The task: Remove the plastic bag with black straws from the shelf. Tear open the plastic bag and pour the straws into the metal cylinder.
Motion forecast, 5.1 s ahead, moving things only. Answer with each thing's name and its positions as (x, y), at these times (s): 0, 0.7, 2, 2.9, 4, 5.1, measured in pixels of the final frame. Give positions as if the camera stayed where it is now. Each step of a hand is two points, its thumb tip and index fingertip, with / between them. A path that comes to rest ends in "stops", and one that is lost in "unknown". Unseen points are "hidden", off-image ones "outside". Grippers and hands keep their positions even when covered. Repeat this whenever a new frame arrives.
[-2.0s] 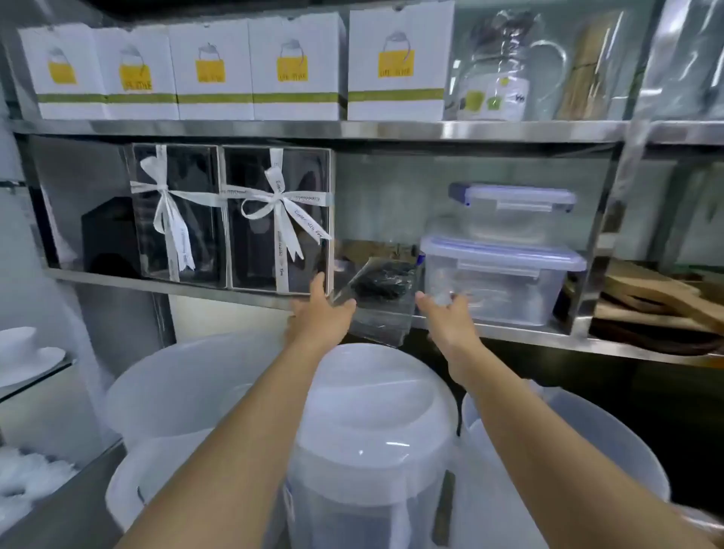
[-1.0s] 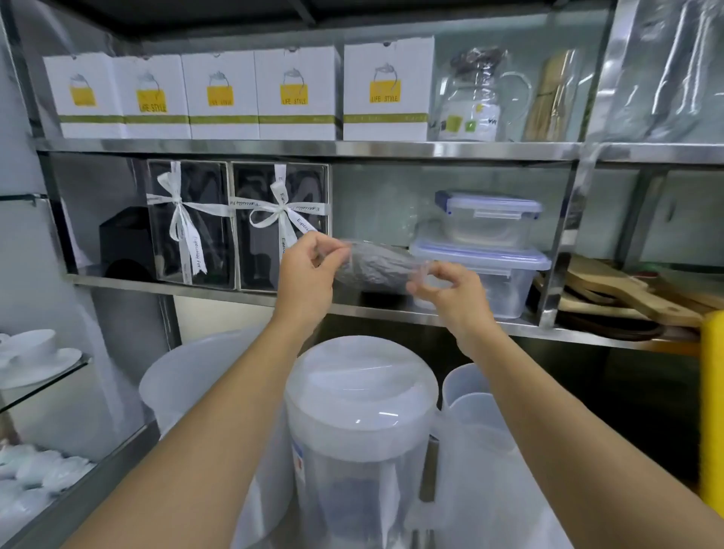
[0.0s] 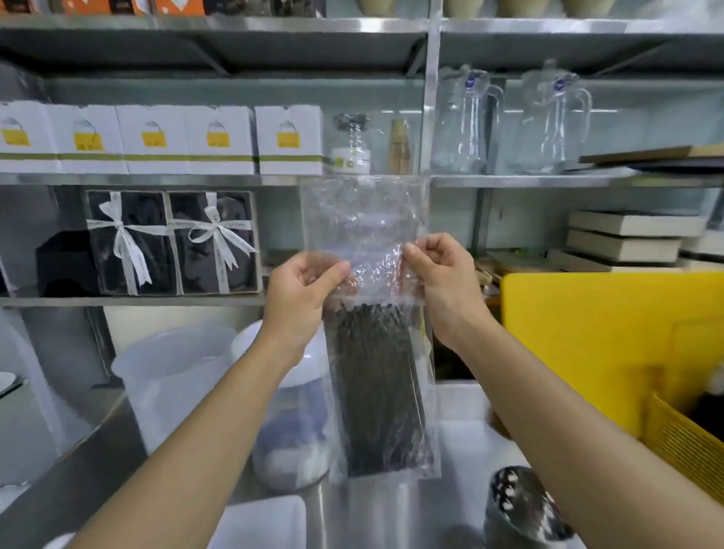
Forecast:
clear plastic bag: (373, 323) (500, 429) outside outside (723, 534) (707, 499)
bunch of black straws: (379, 387) (513, 512) outside outside outside outside
left hand: (347, 266)/(340, 266) (459, 361)/(447, 364) outside outside/(614, 543) outside/(676, 465) outside
right hand: (405, 244)/(408, 253) (523, 339)/(538, 351) (721, 487)/outside outside outside outside

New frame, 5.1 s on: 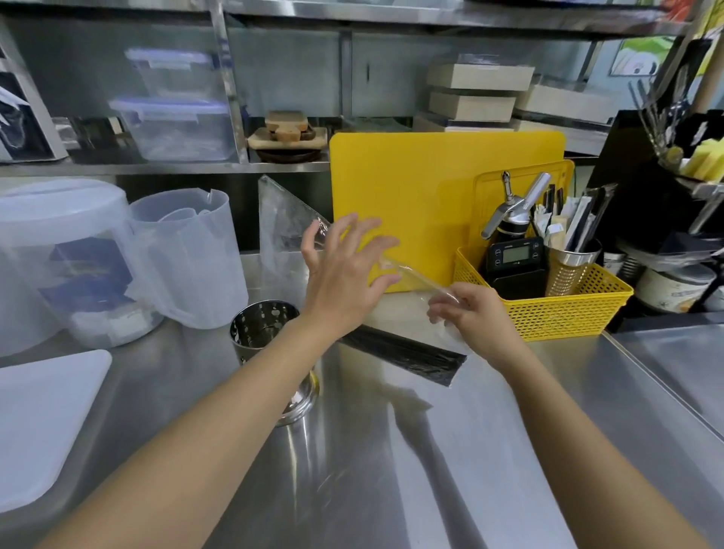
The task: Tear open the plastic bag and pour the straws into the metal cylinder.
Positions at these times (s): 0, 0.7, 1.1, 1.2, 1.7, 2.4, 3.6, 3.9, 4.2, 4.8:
clear plastic bag: (368, 297) (363, 214) (348, 216) (341, 211) (322, 220) (321, 240) (361, 230) (354, 229) (345, 219) (287, 191)
bunch of black straws: (396, 351) (411, 312) (356, 309) (348, 306) (336, 305) (381, 320) (410, 305) (398, 301) (389, 295) (344, 271)
left hand: (400, 268)/(393, 242) (300, 272)/(297, 267) (263, 237)/(261, 235) (259, 229)/(256, 227) (229, 237)/(231, 231) (257, 284)/(277, 299) (228, 161)/(212, 130) (261, 166)/(264, 168) (246, 180)/(242, 181) (191, 207)/(188, 207)
right hand: (433, 308)/(429, 310) (466, 249)/(465, 249) (442, 248)/(439, 273) (439, 250)/(434, 280) (427, 276)/(424, 270) (462, 224)/(455, 230) (480, 184)/(471, 190) (468, 176)/(461, 180) (445, 163)/(442, 169) (348, 111)/(346, 119)

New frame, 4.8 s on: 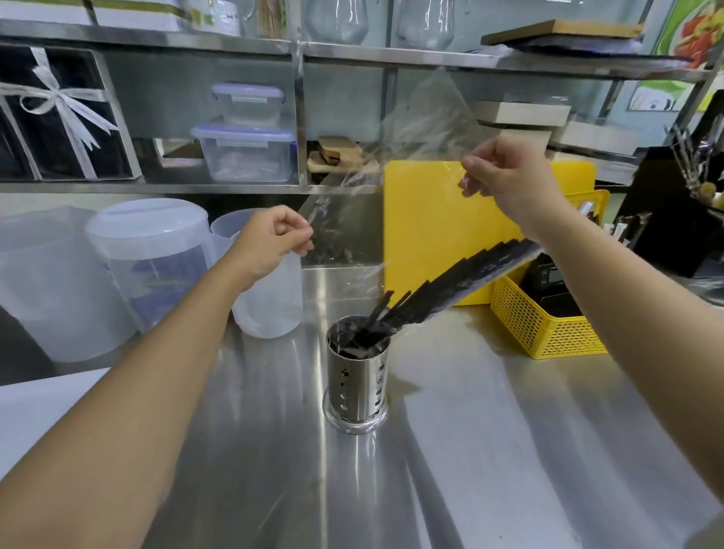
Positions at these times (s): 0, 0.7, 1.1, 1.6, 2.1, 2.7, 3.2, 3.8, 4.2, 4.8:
clear plastic bag: (402, 221) (348, 219) (350, 224) (349, 236) (341, 226) (329, 199) (331, 203) (335, 186) (361, 155) (509, 251)
bunch of black straws: (441, 290) (390, 310) (381, 311) (371, 325) (360, 331) stops
left hand: (309, 231)/(310, 231) (270, 268)/(273, 263) (266, 280)/(268, 277) (272, 288)/(275, 287) (254, 288)/(253, 285) (241, 277)/(242, 274) (235, 260)/(234, 256) (239, 250)/(240, 247) (265, 226)/(265, 221) (408, 296)/(410, 295)
right hand: (463, 157)/(467, 165) (382, 154)/(398, 152) (457, 137)/(452, 146) (470, 170)/(465, 171) (448, 148)/(442, 152) (433, 121)/(429, 128) (435, 127)/(432, 135) (458, 90)/(457, 100) (505, 23)/(507, 37) (632, 137)/(625, 154)

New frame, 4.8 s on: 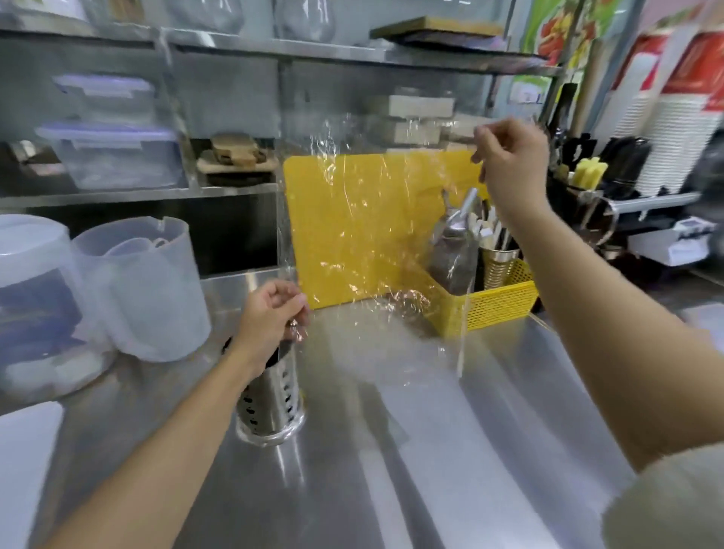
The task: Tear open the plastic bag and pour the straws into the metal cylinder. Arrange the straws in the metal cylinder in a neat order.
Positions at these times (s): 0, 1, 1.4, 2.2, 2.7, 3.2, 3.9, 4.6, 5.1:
clear plastic bag: (379, 243) (420, 401) (292, 328) stops
bunch of black straws: (269, 354) (269, 354) (269, 354) (269, 339) (274, 333) (260, 270) (248, 319) (238, 336) (229, 350)
left hand: (302, 298)/(301, 297) (347, 429)/(341, 434) (333, 370)/(326, 370) (229, 313)/(236, 317) (251, 308)/(254, 305) (279, 266)/(277, 263) (251, 289)/(262, 307) (257, 319)/(260, 321) (247, 322)/(254, 322)
right hand: (478, 127)/(474, 143) (436, 381)/(440, 383) (381, 336)/(382, 337) (271, 320)/(292, 331) (285, 285)/(296, 296) (240, 201)/(252, 213) (235, 257)/(242, 278) (240, 267)/(250, 297) (250, 262)/(257, 298)

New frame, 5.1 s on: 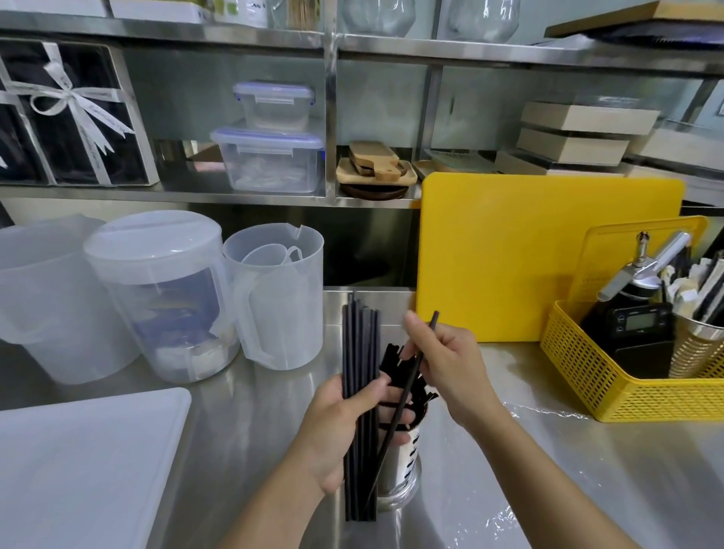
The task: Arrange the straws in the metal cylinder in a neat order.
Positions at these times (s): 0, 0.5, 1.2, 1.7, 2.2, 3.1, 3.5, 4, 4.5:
bunch of black straws: (362, 408) (330, 378) (381, 397) (385, 405) (380, 418) (394, 413) (457, 343) (391, 389) (395, 392)
left hand: (390, 382)/(396, 381) (345, 343)/(359, 345) (410, 378)/(418, 380) (409, 387)/(434, 384) (407, 404)/(424, 403) (431, 414)/(423, 437) (336, 344)/(344, 357) (340, 358)/(344, 363) (397, 353)/(390, 323)
right hand: (406, 311)/(405, 354) (376, 357)/(370, 368) (375, 334)/(360, 354) (381, 353)/(392, 375) (369, 366)/(366, 360) (380, 338)/(399, 356) (474, 272)/(481, 300) (392, 366)/(406, 368) (456, 341)/(450, 352)

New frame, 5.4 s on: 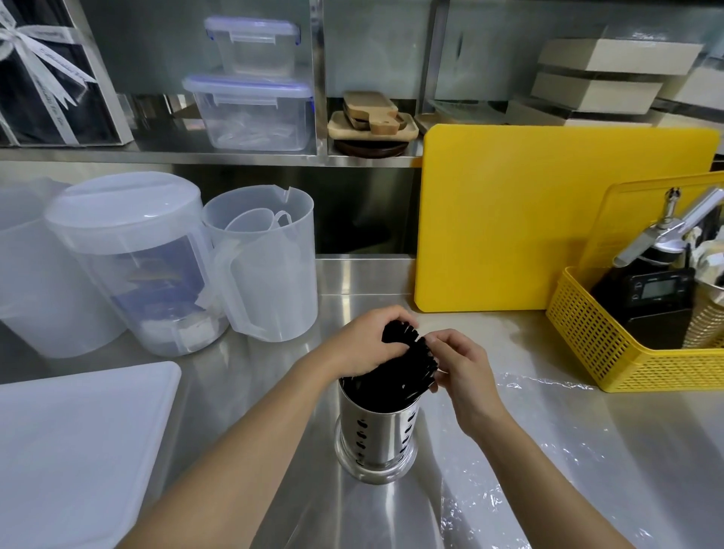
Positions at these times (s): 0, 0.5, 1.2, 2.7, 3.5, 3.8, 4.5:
bunch of black straws: (394, 369) (393, 368) (381, 293) (352, 290) (363, 359) (361, 368) (360, 393)
left hand: (411, 342)/(421, 322) (404, 331)/(412, 326) (380, 223)/(391, 204) (380, 245)/(380, 259) (400, 329)/(405, 321) (400, 334)/(407, 324) (394, 349)/(405, 330)
right hand: (425, 339)/(422, 348) (426, 340)/(424, 349) (366, 300)/(375, 261) (392, 258)/(367, 279) (384, 262)/(355, 294) (390, 279)/(367, 294) (375, 297)/(368, 298)

